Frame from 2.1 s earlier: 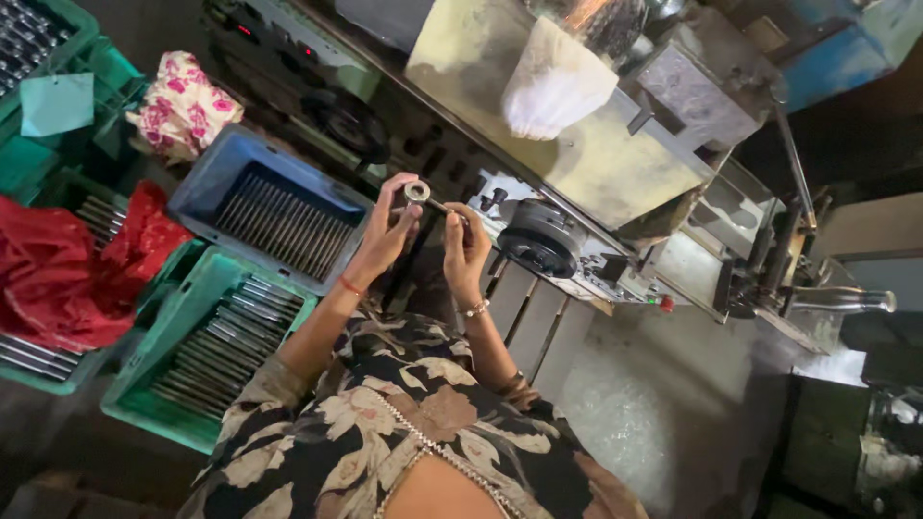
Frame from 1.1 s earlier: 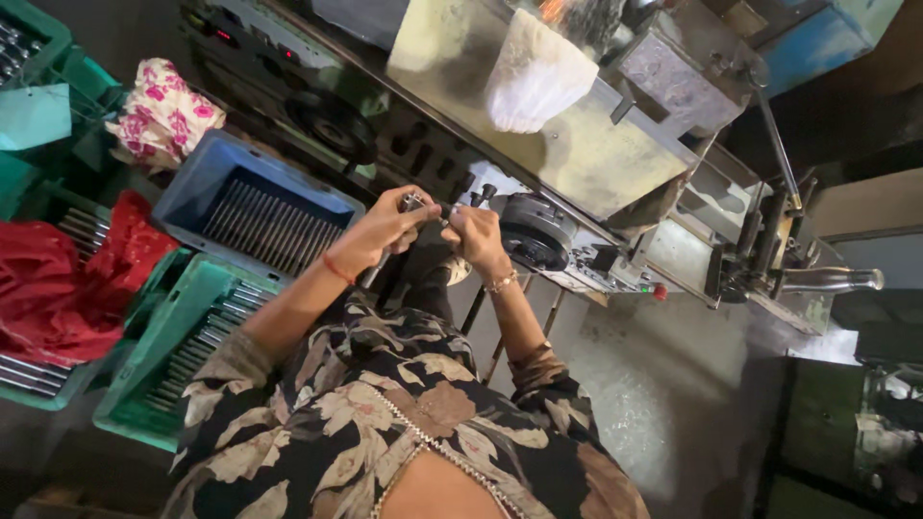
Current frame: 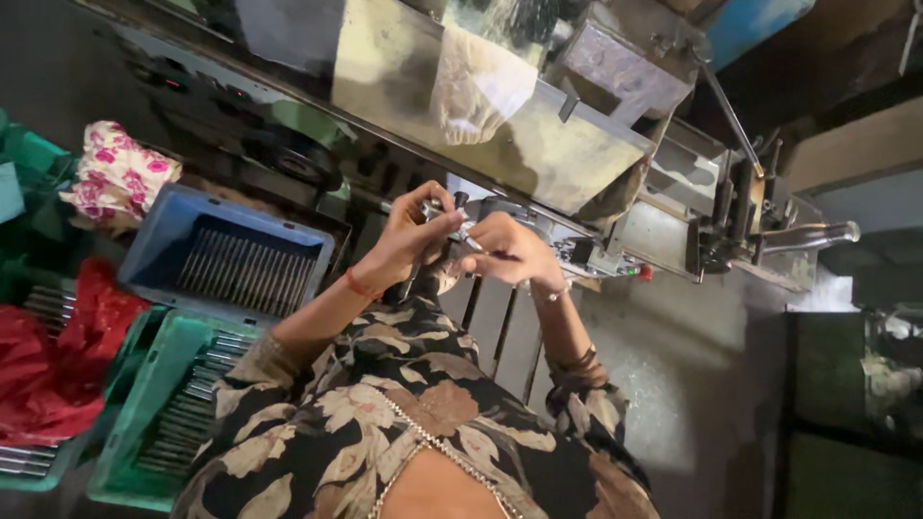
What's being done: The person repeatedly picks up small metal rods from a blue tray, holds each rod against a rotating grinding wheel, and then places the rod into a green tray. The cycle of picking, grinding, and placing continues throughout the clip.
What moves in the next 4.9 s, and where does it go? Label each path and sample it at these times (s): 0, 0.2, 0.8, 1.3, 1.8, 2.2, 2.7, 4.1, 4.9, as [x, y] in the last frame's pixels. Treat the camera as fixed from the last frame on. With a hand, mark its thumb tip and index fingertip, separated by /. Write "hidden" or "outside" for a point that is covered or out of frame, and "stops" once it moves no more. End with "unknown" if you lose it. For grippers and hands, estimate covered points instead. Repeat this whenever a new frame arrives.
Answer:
steel rod: [418, 259] [422, 241] [557, 59] outside outside outside outside outside hidden
steel rod: hidden hidden outside outside outside outside outside [346, 157] [278, 230]
metal clamp collar: [431, 209] [443, 184] [587, 13] outside outside outside outside outside hidden
metal clamp collar: hidden hidden outside outside outside outside outside [349, 151] [278, 227]
small metal wrench: [485, 251] [503, 221] hidden hidden hidden hidden hidden hidden [322, 201]
left hand: [457, 218]/[446, 218] [471, 190]/[460, 192] [605, 13]/[595, 21] outside outside outside outside [370, 153]/[347, 149] [300, 203]/[290, 228]
right hand: [466, 268]/[459, 271] [479, 229]/[470, 240] [688, 85]/[688, 97] [772, 130]/[760, 161] [781, 133]/[772, 161] [779, 137]/[770, 160] [761, 148]/[751, 170] [497, 201]/[491, 200] [327, 194]/[323, 213]

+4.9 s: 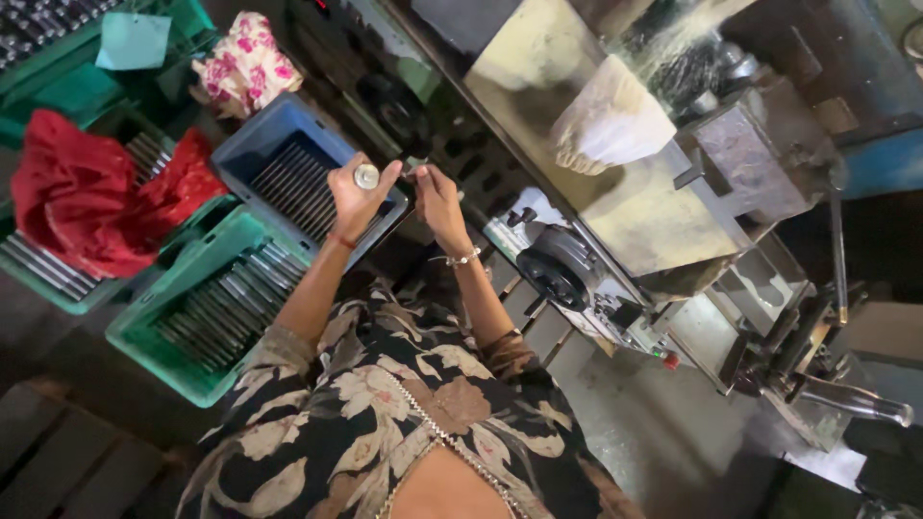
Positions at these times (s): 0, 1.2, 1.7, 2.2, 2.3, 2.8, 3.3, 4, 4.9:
steel rod: [365, 179] [328, 175] [349, 197] [362, 215] [359, 216] hidden hidden hidden hidden
metal clamp collar: [366, 176] [326, 172] [328, 161] [460, 179] [480, 200] [480, 229] [466, 255] [456, 245] [454, 220]
small metal wrench: [414, 169] [369, 157] [376, 159] [486, 197] [506, 219] [503, 253] [491, 279] [478, 264] [476, 229]
left hand: [396, 162]/[375, 180] [351, 149]/[345, 173] [350, 149]/[356, 166] [377, 213]/[370, 207] [372, 218]/[372, 216] [276, 240]/[271, 234] [279, 264]/[261, 249] [289, 269]/[281, 272] [464, 235]/[459, 209]
right hand: [421, 165]/[409, 180] [378, 158]/[365, 161] [371, 157]/[369, 154] [498, 197]/[495, 192] [513, 223]/[510, 218] [506, 256]/[504, 251] [489, 278]/[491, 274] [478, 264]/[478, 259] [492, 230]/[477, 235]

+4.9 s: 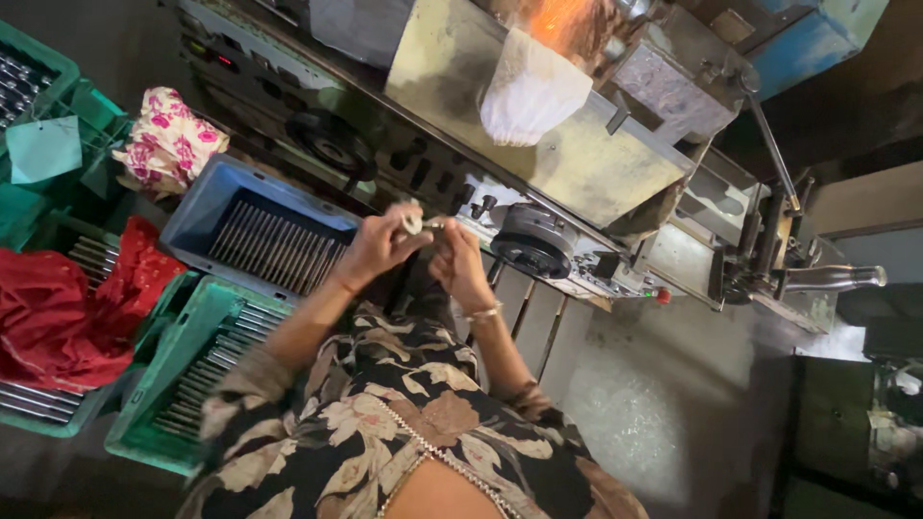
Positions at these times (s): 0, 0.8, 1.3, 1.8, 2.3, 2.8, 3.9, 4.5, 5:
steel rod: [399, 235] [398, 213] [379, 266] [411, 226] [438, 234] [424, 255] [598, 75] [594, 5] [595, 7]
metal clamp collar: [412, 222] [402, 203] [408, 211] [418, 216] [442, 226] [462, 217] [620, 46] hidden hidden
small metal wrench: [437, 225] [444, 209] [441, 232] [452, 236] [476, 253] [490, 259] hidden hidden hidden
left hand: [427, 234]/[415, 210] [430, 208]/[415, 201] [428, 213]/[420, 221] [444, 224]/[434, 218] [470, 236]/[455, 227] [480, 227]/[477, 224] [633, 56]/[624, 61] outside outside
right hand: [452, 220]/[440, 230] [466, 208]/[451, 229] [438, 237]/[450, 226] [446, 249]/[463, 232] [466, 261]/[479, 242] [474, 272]/[474, 269] [707, 142]/[702, 146] [805, 177]/[789, 199] [815, 177]/[795, 192]

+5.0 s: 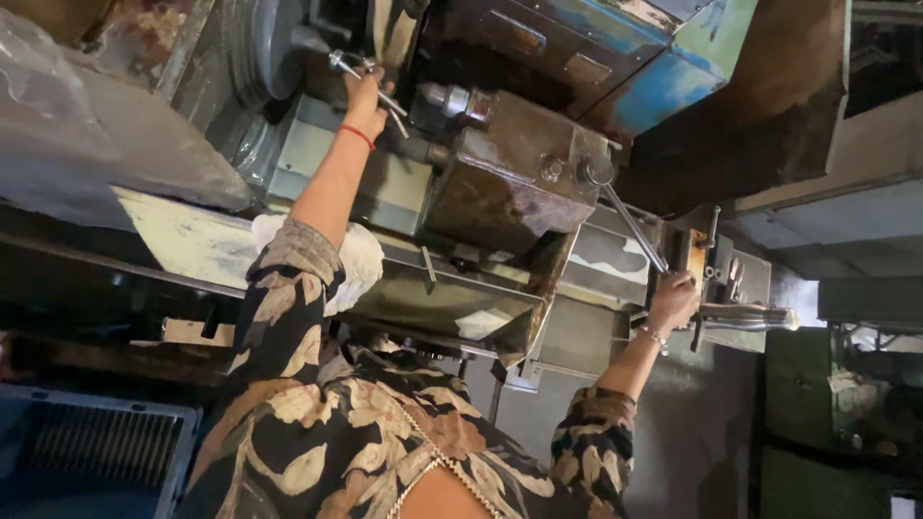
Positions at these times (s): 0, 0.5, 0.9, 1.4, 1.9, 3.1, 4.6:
steel rod: [374, 89] [369, 88] [363, 80] [367, 81] [358, 85] [110, 352] [30, 485]
steel rod: [392, 115] [386, 89] [381, 74] [380, 72] [376, 75] [312, 130] hidden
metal clamp collar: [336, 61] [343, 73] [336, 70] [334, 72] [324, 74] [108, 341] hidden
metal clamp collar: hidden [352, 64] [341, 54] [338, 55] [332, 57] [302, 74] hidden
steel tailstock lever: [635, 228] [634, 227] [630, 229] [631, 240] [632, 241] [614, 281] [614, 281]
left hand: [389, 52]/[365, 44] [376, 51]/[356, 45] [359, 39]/[342, 35] [350, 34]/[339, 38] [342, 39]/[330, 45] [127, 328]/[120, 343] [63, 471]/[64, 466]
right hand: [688, 264]/[674, 273] [692, 264]/[679, 278] [682, 271]/[668, 284] [671, 285]/[662, 298] [646, 301]/[662, 293] [138, 486]/[155, 492] outside

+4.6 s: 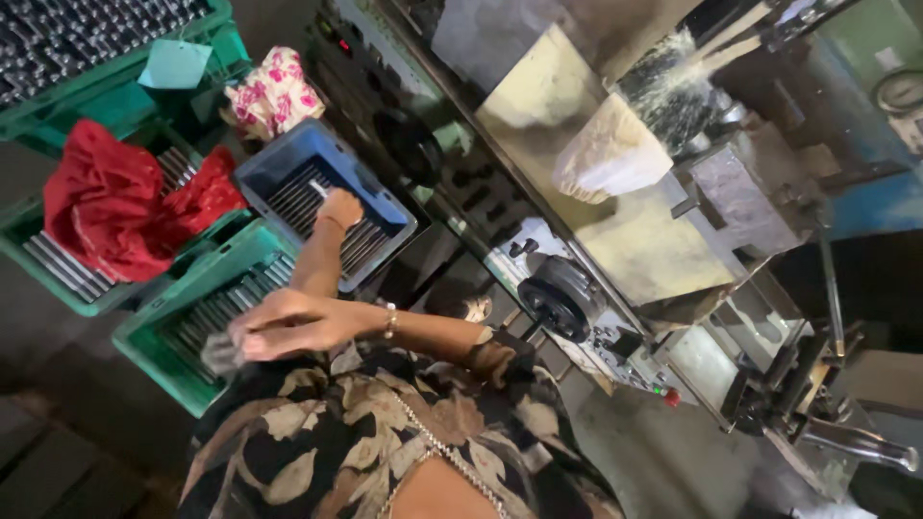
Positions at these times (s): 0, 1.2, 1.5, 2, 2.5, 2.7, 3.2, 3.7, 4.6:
steel rod: [326, 196] [340, 179] [371, 209] [370, 223] [361, 185] [382, 217] [368, 242] hidden hidden
metal clamp collar: hidden [378, 165] [372, 204] [377, 212] [358, 177] [385, 169] [493, 240] [489, 270] [468, 265]
small metal wrench: hidden [355, 284] [411, 222] [417, 207] [407, 183] [417, 179] [514, 256] [508, 285] [489, 277]
left hand: [358, 198]/[353, 198] [396, 172]/[372, 160] [401, 197]/[388, 215] [404, 195]/[377, 210] [384, 166]/[377, 188] [404, 201]/[402, 215] [380, 235]/[380, 232] [278, 256]/[269, 247] [306, 265]/[299, 261]
right hand: [280, 351]/[263, 349] [355, 285]/[355, 291] [418, 212]/[404, 226] [418, 193]/[405, 206] [397, 177]/[398, 169] [420, 173]/[417, 169] [520, 259]/[517, 254] [519, 286]/[511, 284] [494, 280]/[492, 276]

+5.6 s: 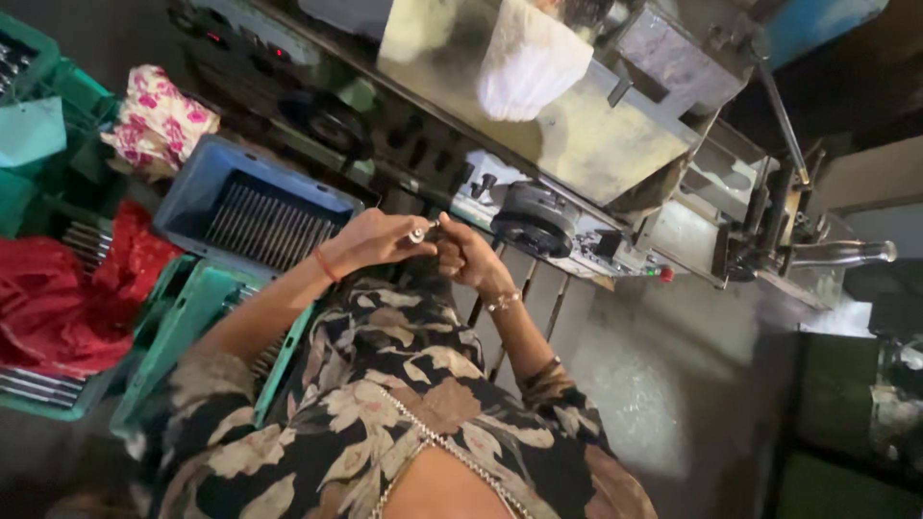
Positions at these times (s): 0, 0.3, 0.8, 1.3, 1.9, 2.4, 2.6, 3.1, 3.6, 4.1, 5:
steel rod: [410, 238] [381, 235] [425, 201] [449, 197] [503, 150] outside outside outside outside outside outside
metal clamp collar: [417, 235] [404, 177] [432, 193] [472, 173] [542, 96] outside outside outside outside outside hidden
small metal wrench: [436, 225] [441, 198] [467, 210] [502, 219] [575, 140] hidden hidden hidden hidden hidden hidden
steel tailstock lever: [783, 123] [783, 123] [783, 123] [783, 123] [783, 123] [796, 81] [777, 108] [769, 121] [773, 115] [772, 115] [778, 132]
left hand: [430, 244]/[427, 216] [433, 188]/[423, 190] [462, 201]/[449, 197] [491, 182]/[484, 180] [570, 106]/[556, 110] outside outside outside outside outside outside
right hand: [447, 209]/[437, 232] [455, 203]/[451, 207] [467, 221]/[472, 213] [490, 224]/[489, 237] [566, 142]/[548, 157] [812, 82]/[803, 91] [821, 120]/[811, 148] [813, 139]/[798, 165] [824, 134]/[812, 157] [820, 134]/[805, 159] [814, 192]/[793, 199]

